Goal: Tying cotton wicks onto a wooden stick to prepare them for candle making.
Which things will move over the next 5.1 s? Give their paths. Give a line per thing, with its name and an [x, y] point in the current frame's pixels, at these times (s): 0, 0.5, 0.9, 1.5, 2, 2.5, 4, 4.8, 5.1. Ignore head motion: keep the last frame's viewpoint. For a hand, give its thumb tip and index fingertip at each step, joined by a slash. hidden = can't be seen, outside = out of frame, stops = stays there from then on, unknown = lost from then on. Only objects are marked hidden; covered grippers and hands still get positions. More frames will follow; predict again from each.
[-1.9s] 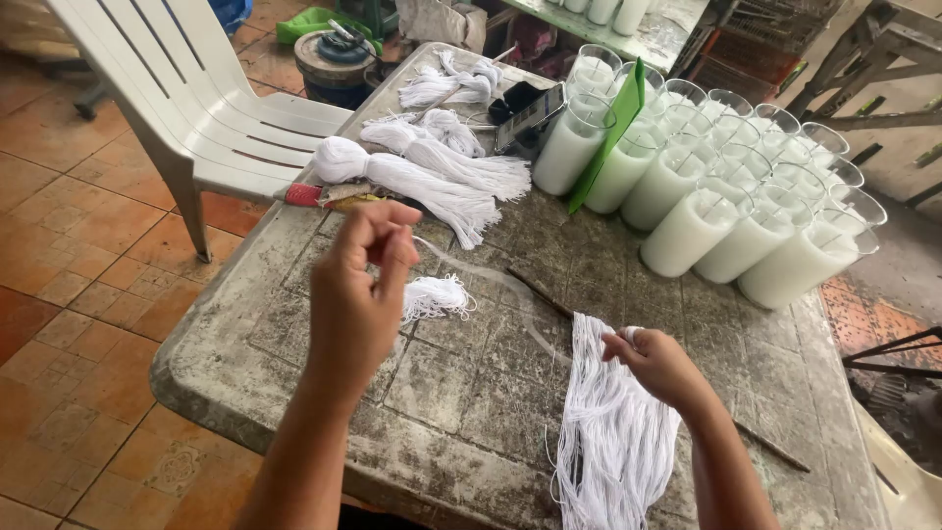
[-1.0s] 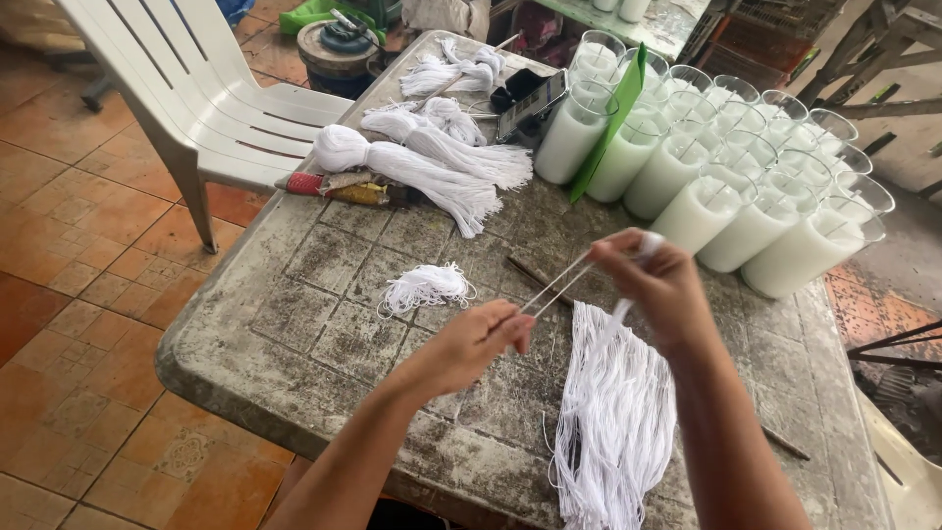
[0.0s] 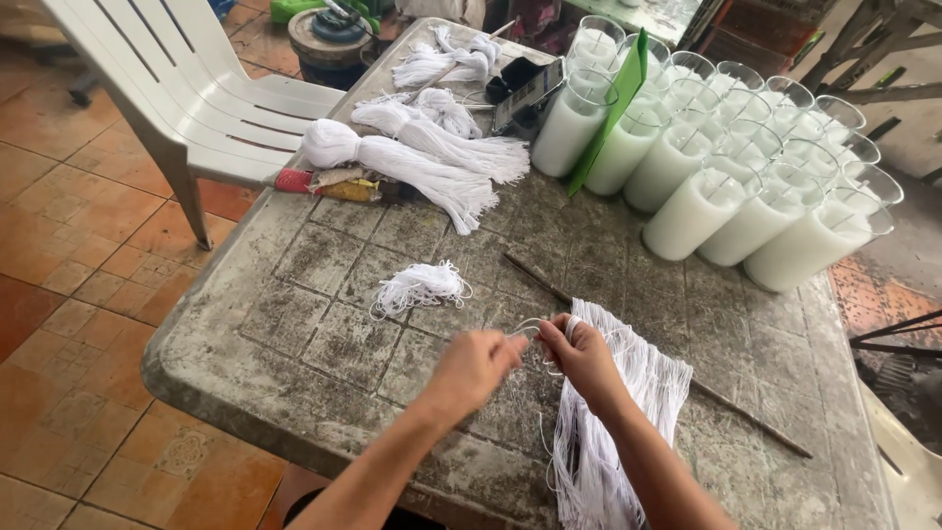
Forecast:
hank of looped white wicks: [571, 327] [595, 337] [590, 338] [586, 336] [594, 335] [569, 351] [535, 258] [598, 306] [567, 321]
single white cotton wick: [528, 325] [543, 303] [550, 336] [544, 335] [561, 348] [545, 357] [520, 285] [547, 318] [546, 324]
left hand: [523, 359]/[511, 378] [558, 318]/[556, 332] [564, 357]/[561, 360] [544, 332]/[542, 339] [568, 362]/[549, 364] [557, 333]/[557, 338] [513, 310]/[527, 316] [561, 354]/[549, 367] [542, 324]/[535, 328]
right hand: [541, 324]/[539, 340] [572, 327]/[552, 327] [562, 330]/[547, 328] [561, 334]/[547, 336] [572, 339]/[553, 345] [543, 359]/[530, 364] [517, 274]/[518, 278] [571, 306]/[572, 309] [545, 327]/[550, 323]

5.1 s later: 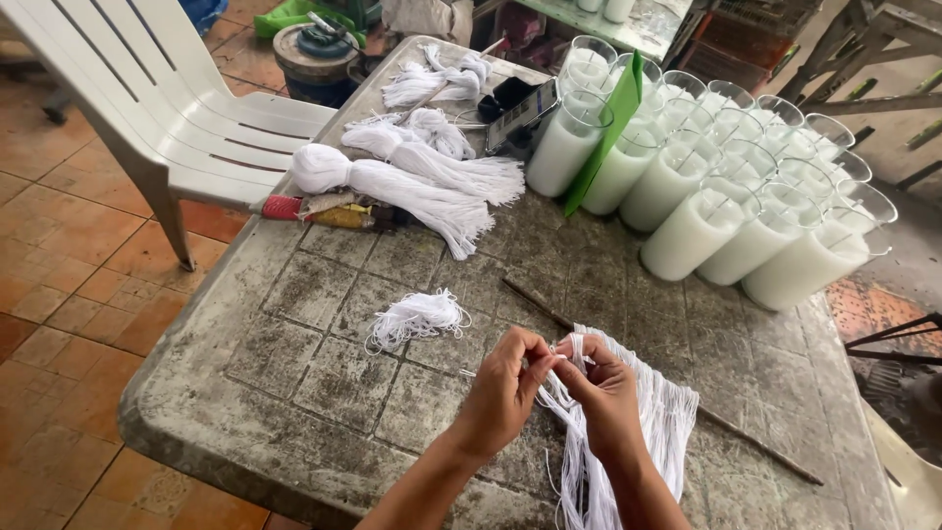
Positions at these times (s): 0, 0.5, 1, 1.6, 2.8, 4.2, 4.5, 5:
small tangled bundle of white wicks: [417, 317] [417, 317] [417, 317] [417, 317] [417, 317] [466, 306] stops
hank of looped white wicks: [577, 353] [568, 355] [569, 375] [593, 365] [567, 376] [558, 308] [590, 313] [706, 417]
single white cotton wick: hidden hidden hidden hidden hidden [509, 301] [520, 306] [616, 363]
left hand: [552, 359]/[545, 363] [558, 360]/[556, 352] [550, 360]/[548, 354] [535, 342]/[535, 348] [546, 344]/[542, 335] [475, 315]/[468, 302] [471, 317]/[465, 302] [451, 311]/[450, 288]
right hand: [554, 360]/[558, 356] [569, 353]/[570, 370] [594, 342]/[540, 331] [560, 354]/[547, 370] [588, 348]/[565, 356] [512, 306]/[519, 311] [543, 314]/[547, 320] [817, 457]/[805, 454]

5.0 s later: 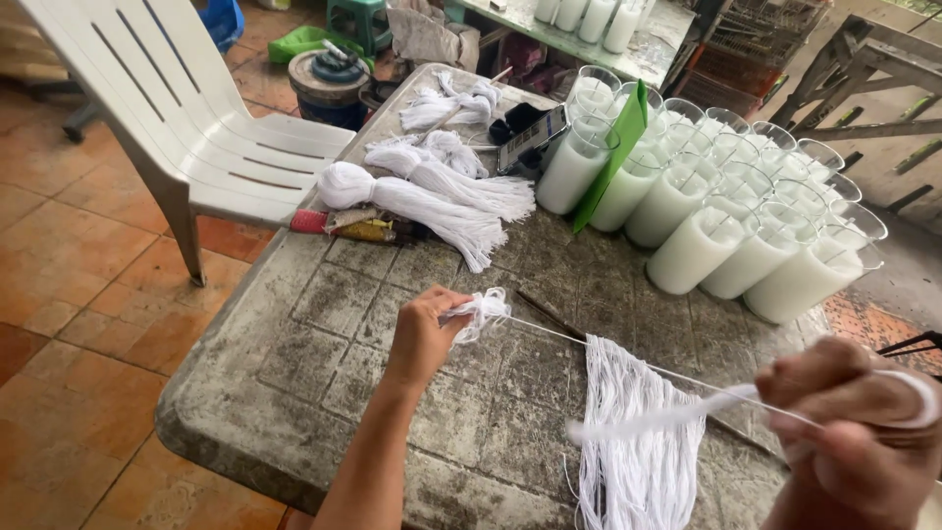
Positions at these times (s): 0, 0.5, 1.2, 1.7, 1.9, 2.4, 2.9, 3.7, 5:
small tangled bundle of white wicks: [480, 312] [438, 298] [436, 326] stops
hank of looped white wicks: [721, 400] [707, 377] [689, 348] [694, 356] [652, 358] [664, 335] [666, 387] [532, 357] [533, 355]
single white cotton wick: [633, 361] [625, 359] [615, 358] [597, 342] [589, 346] [579, 401] [565, 365] [503, 378] [494, 383]
left hand: [471, 318]/[469, 297] [424, 308]/[423, 288] [598, 366]/[616, 346] [550, 335]/[560, 342] [570, 338]/[562, 340] [632, 357]/[608, 304] [483, 361]/[470, 375] [488, 382]/[480, 389] [474, 397]/[462, 394]

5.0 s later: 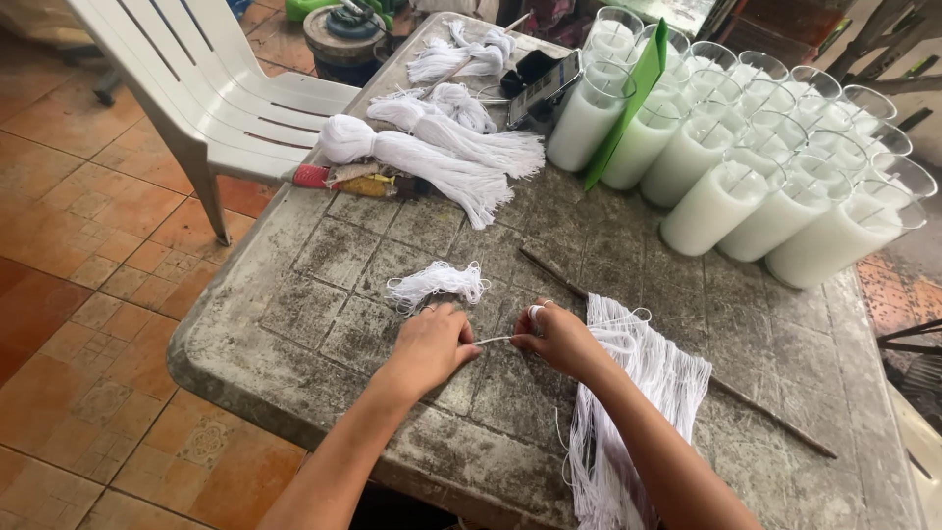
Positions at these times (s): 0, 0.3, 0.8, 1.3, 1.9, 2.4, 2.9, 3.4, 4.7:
hank of looped white wicks: [534, 314] [527, 320] [628, 321] [577, 302] [624, 308] [669, 318] [617, 326] [615, 323] [621, 329]
single white cotton wick: [495, 340] [497, 333] [559, 276] [538, 351] [524, 311] [585, 322] [581, 315] stops
left hand: [474, 353]/[462, 350] [493, 341]/[482, 339] [490, 292]/[501, 308] [538, 307]/[531, 314] [556, 313]/[559, 308] [607, 365]/[592, 373] [580, 309]/[574, 317] [576, 312]/[576, 310] [573, 321]/[569, 331]
right hand: [514, 344]/[522, 336] [501, 346]/[503, 330] [619, 266]/[626, 268] [532, 321]/[533, 314] [579, 316]/[578, 318] [621, 307]/[626, 309] [584, 323]/[587, 326] [591, 317]/[585, 324] [590, 315]/[589, 317]

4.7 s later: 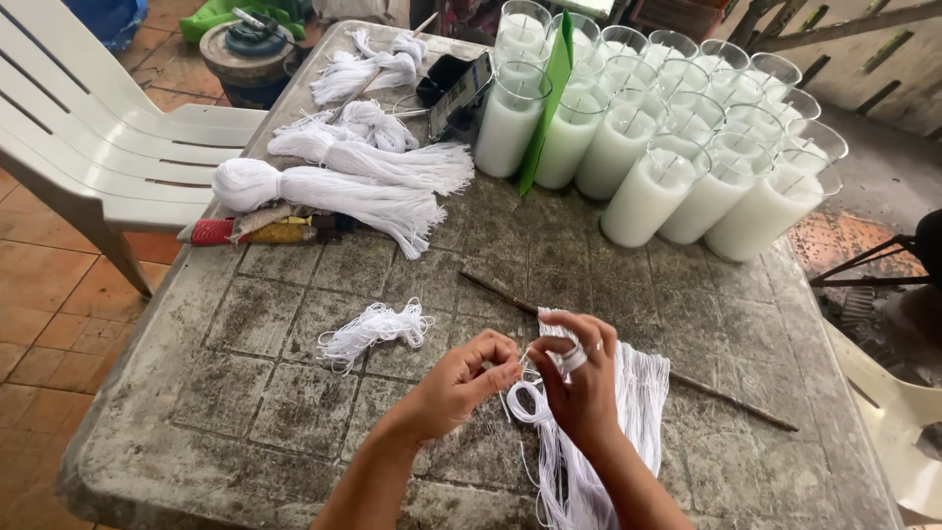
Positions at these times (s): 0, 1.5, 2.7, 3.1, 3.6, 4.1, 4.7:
small tangled bundle of white wicks: [374, 330] [362, 331] [371, 294] [369, 369] stops
hank of looped white wicks: [571, 361] [547, 401] [653, 480] [636, 359] [540, 366] [627, 370] [473, 375]
single white cotton wick: hidden hidden [517, 380] [540, 375] [485, 442] [509, 364] [436, 410]
left hand: [519, 366]/[516, 376] [427, 333]/[413, 319] [378, 305]/[358, 278] [514, 381]/[533, 340] [477, 407]/[481, 345] [414, 441]/[411, 463] [410, 432]/[398, 428]
right hand: [536, 352]/[537, 352] [613, 333]/[607, 351] [781, 448]/[783, 463] [579, 375]/[577, 375] [474, 415]/[479, 402] [598, 300]/[608, 309] [453, 423]/[453, 395]

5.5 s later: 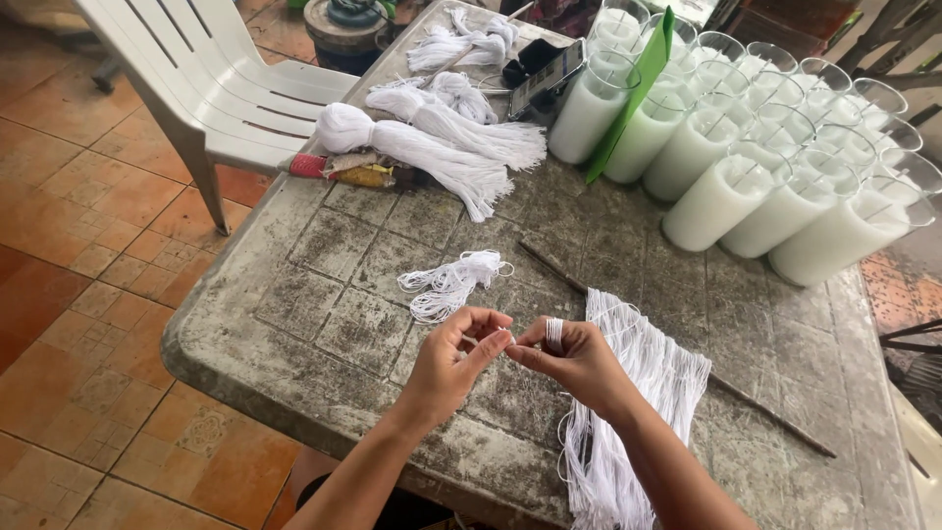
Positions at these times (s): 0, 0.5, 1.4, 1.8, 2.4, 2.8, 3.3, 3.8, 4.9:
hank of looped white wicks: [555, 336] [731, 289] [590, 323] [595, 314] [584, 329] [576, 326] [591, 330] [577, 339] [580, 364]
single white cotton wick: [508, 336] [572, 289] [477, 348] [529, 343] [549, 327] [544, 332] [535, 329] [529, 336] [535, 361]
left hand: [504, 339]/[504, 331] [442, 313]/[458, 313] [506, 345]/[509, 335] [557, 399]/[554, 407] [535, 334]/[538, 326] [532, 329]/[527, 330] [513, 324]/[522, 335] [520, 332]/[512, 325] [621, 418]/[595, 339]
right hand: [505, 356]/[508, 352] [673, 281]/[677, 280] [530, 347]/[533, 342] [547, 323]/[550, 322] [554, 337]/[554, 335] [560, 320]/[561, 335] [559, 329]/[556, 347] [542, 345]/[540, 352] [634, 311]/[597, 308]

